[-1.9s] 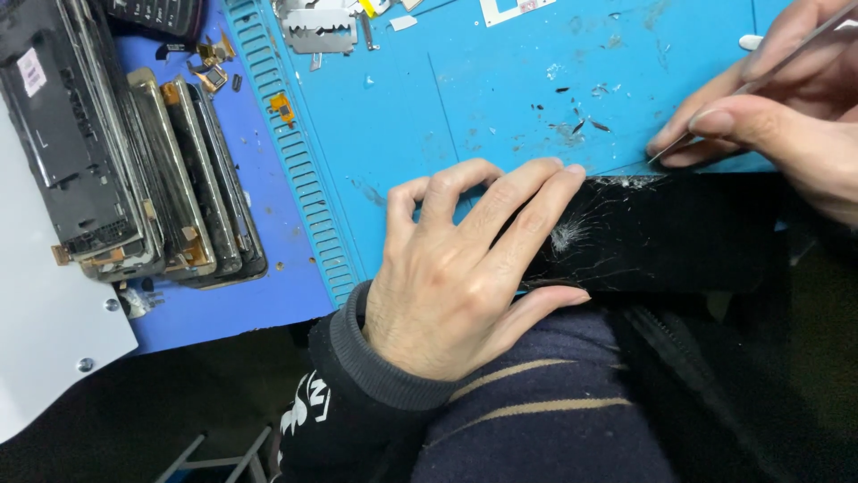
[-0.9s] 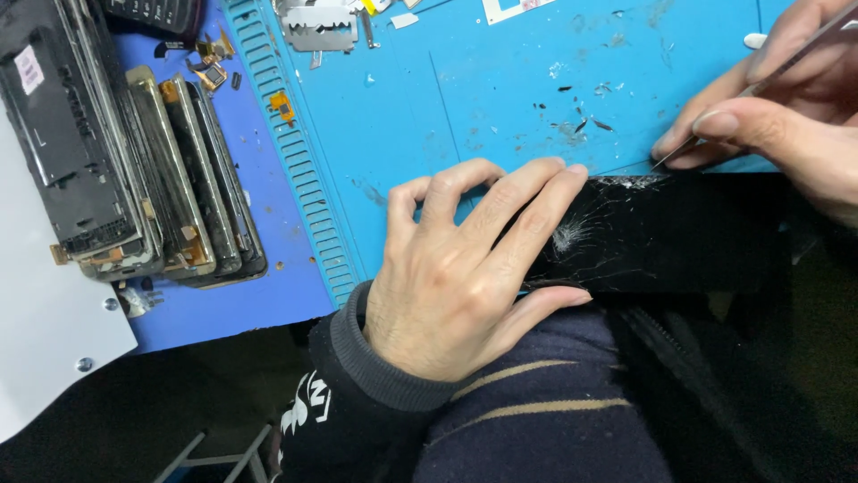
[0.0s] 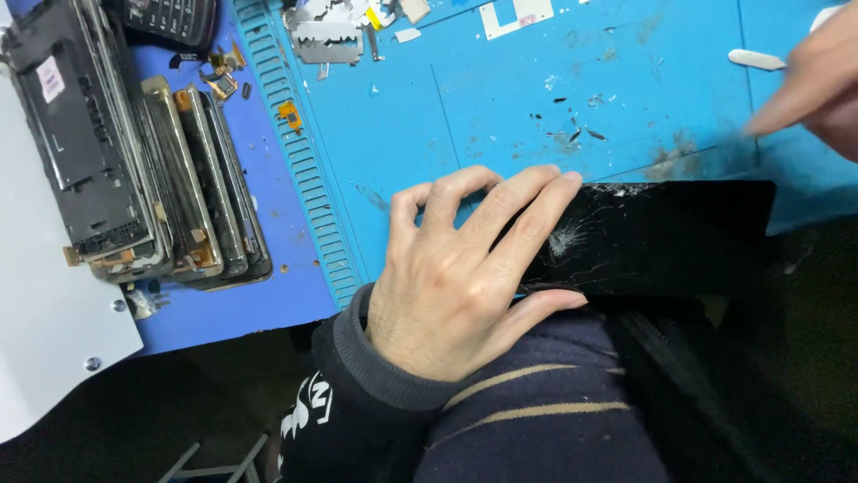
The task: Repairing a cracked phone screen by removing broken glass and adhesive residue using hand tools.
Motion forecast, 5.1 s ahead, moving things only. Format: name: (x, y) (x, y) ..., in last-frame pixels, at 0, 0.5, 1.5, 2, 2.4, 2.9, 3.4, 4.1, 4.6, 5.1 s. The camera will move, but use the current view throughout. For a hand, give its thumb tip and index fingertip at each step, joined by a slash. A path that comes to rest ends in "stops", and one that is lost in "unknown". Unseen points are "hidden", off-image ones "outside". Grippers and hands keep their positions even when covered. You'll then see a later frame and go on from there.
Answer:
cracked black phone screen: (626, 239) (633, 253) (634, 253) (632, 248) (637, 248) (636, 249) (632, 249) (631, 247) (632, 254) (627, 261)
metal scalpel: (680, 143) (629, 183) (624, 121) (613, 102) (635, 90) (654, 66) outside outside outside outside
left hand: (575, 307)/(571, 179) (567, 314)/(561, 183) (566, 321)/(553, 188) (567, 315)/(554, 179) (569, 314)/(558, 180) (564, 314)/(558, 176) (561, 313)/(562, 172) (561, 313)/(560, 173) (572, 321)/(558, 187) (579, 330)/(549, 187)
right hand: (689, 165)/(673, 126) (642, 202)/(618, 173) (625, 145)/(606, 104) (624, 131)/(598, 87) (663, 108)/(639, 72) (669, 109)/(646, 56) outside (769, 21)/outside (754, 31)/outside (761, 30)/outside

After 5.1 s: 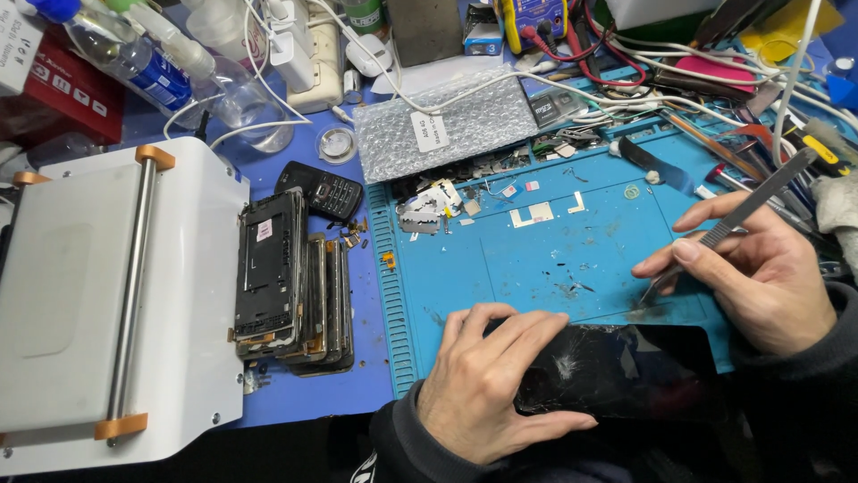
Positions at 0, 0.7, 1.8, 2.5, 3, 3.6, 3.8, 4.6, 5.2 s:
cracked black phone screen: (611, 370) (609, 370) (615, 353) (617, 352) (617, 353) (615, 354) stops
metal scalpel: (728, 223) (728, 233) (707, 281) (702, 287) (697, 283) (687, 282) (687, 283) (670, 281) (667, 277)
left hand: (587, 427)/(556, 318) (586, 422)/(558, 318) (593, 415)/(569, 312) (593, 414)/(569, 309) (594, 413)/(571, 311) (593, 417)/(573, 310) (593, 417)/(573, 310) (584, 409)/(575, 312) (584, 410)/(573, 315)
right hand: (686, 244)/(683, 224) (688, 257)/(683, 235) (716, 264)/(689, 278) (692, 296)/(686, 312) (681, 292)/(684, 311) (672, 280)/(677, 310) (668, 282)/(674, 310) (654, 282)/(653, 310) (649, 281)/(660, 314)

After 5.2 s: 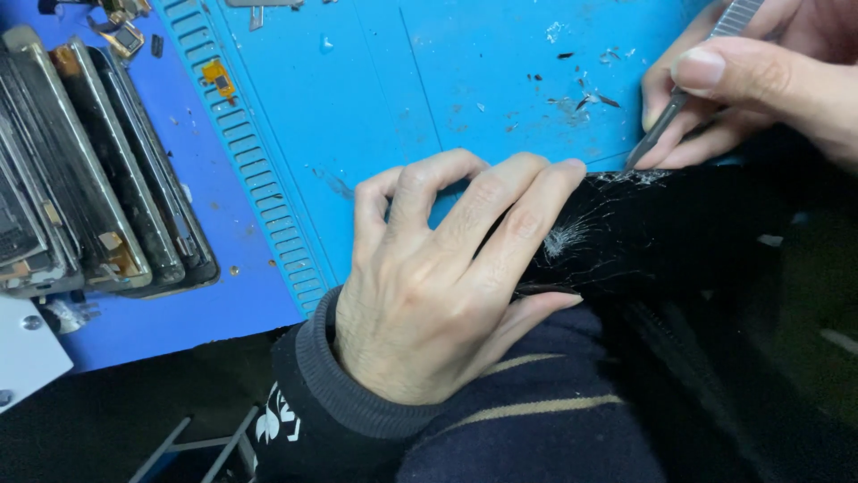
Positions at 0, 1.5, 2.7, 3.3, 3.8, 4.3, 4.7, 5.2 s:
metal scalpel: (711, 46) (726, 47) (719, 44) (708, 43) (710, 41) (753, 20) (778, 47) (812, 211)
left hand: (567, 310)/(573, 164) (568, 318)/(572, 171) (563, 324)/(573, 175) stops
right hand: (681, 57)/(670, 112) (695, 65)/(676, 109) (708, 50)/(712, 29) (685, 55)/(688, 66) (691, 53)/(704, 60) (717, 35)/(693, 92) (751, 59)/(707, 70) (717, 184)/(734, 160)

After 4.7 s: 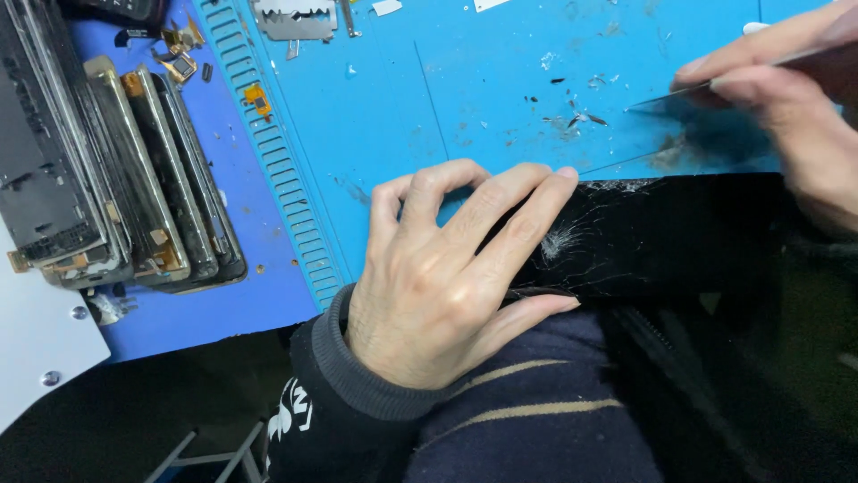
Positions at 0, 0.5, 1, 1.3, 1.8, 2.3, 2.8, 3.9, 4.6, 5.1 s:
cracked black phone screen: (627, 237) (626, 238) (628, 239) (627, 242) (628, 239) (626, 232) (631, 238) (581, 269) (582, 242) (592, 254)
metal scalpel: (764, 67) (795, 215) (790, 249) hidden hidden hidden (739, 63) (729, 16) (715, 37) (703, 38)
left hand: (565, 315)/(566, 174) (564, 316)/(569, 175) (566, 314)/(568, 173) (577, 320)/(559, 172) (577, 319)/(560, 173) (579, 313)/(562, 171) (580, 316)/(565, 178) (540, 334)/(495, 206) (551, 319)/(507, 179) (555, 330)/(516, 187)
right hand: (739, 78)/(700, 88) (707, 191)/(722, 169) (723, 265)/(667, 166) (791, 238)/(676, 141) unknown

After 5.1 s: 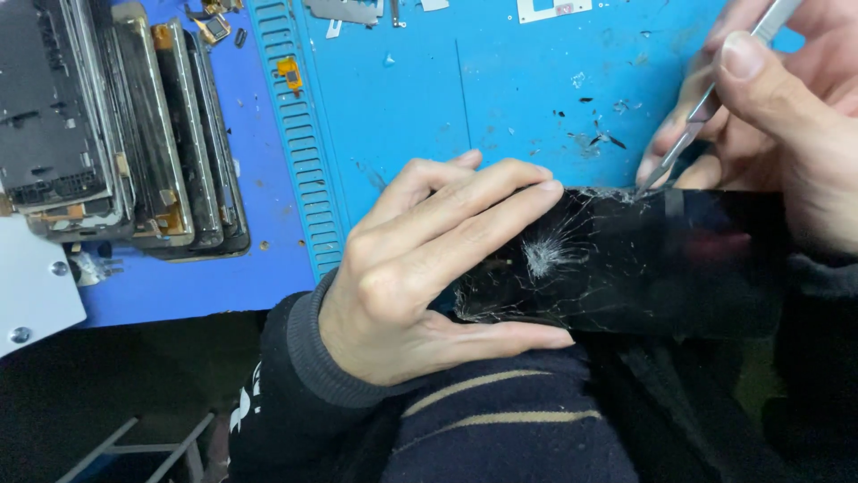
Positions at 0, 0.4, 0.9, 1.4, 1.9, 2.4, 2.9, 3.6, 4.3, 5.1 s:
cracked black phone screen: (617, 262) (622, 269) (627, 276) (631, 278) (629, 277) (631, 282) (652, 291) (666, 289) (636, 263) (633, 267)
metal scalpel: (731, 74) (724, 79) (708, 79) (717, 79) (712, 80) (708, 82) (718, 92) (734, 72) (742, 78) (725, 84)
left hand: (566, 338)/(550, 186) (563, 342)/(561, 189) (564, 356)/(569, 199) (567, 355)/(569, 201) (567, 354)/(568, 198) (565, 355)/(567, 199) (568, 368)/(575, 203) (581, 364)/(575, 201) (572, 340)/(575, 196) (574, 341)/(577, 197)
right hand: (730, 42)/(718, 41) (726, 48)/(702, 55) (692, 61)/(676, 80) (691, 64)/(667, 75) (695, 64)/(677, 76) (700, 72)/(668, 78) (737, 67)/(697, 101) (732, 60)/(704, 76) (729, 62)/(713, 84) (712, 75)/(703, 84)

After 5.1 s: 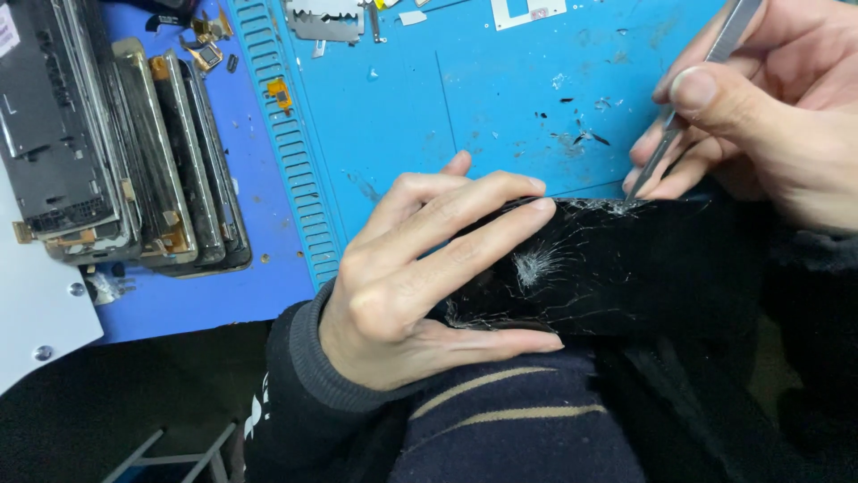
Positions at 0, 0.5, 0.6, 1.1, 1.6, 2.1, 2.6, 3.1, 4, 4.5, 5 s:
cracked black phone screen: (606, 268) (618, 283) (618, 282) (619, 279) (620, 277) (621, 278) (620, 292) (622, 293) (621, 288) (620, 282) (617, 292)
metal scalpel: (700, 81) (687, 90) (686, 89) (699, 79) (711, 77) (729, 76) (711, 87) (698, 90) (715, 87) (726, 84) (713, 93)
left hand: (557, 342)/(547, 203) (553, 357)/(553, 213) (554, 355)/(551, 211) (557, 350)/(548, 203) (560, 350)/(548, 205) (557, 346)/(547, 200) (556, 364)/(554, 212) (556, 360)/(551, 208) (554, 355)/(554, 206) (556, 350)/(554, 204) (552, 358)/(555, 214)
right hand: (685, 72)/(679, 80) (667, 94)/(659, 100) (663, 94)/(655, 101) (667, 91)/(662, 90) (675, 87)/(679, 98) (699, 67)/(694, 89) (679, 90)/(677, 89) (679, 96)/(673, 105) (695, 95)/(688, 106) (696, 77)/(693, 89) (686, 94)/(687, 93)

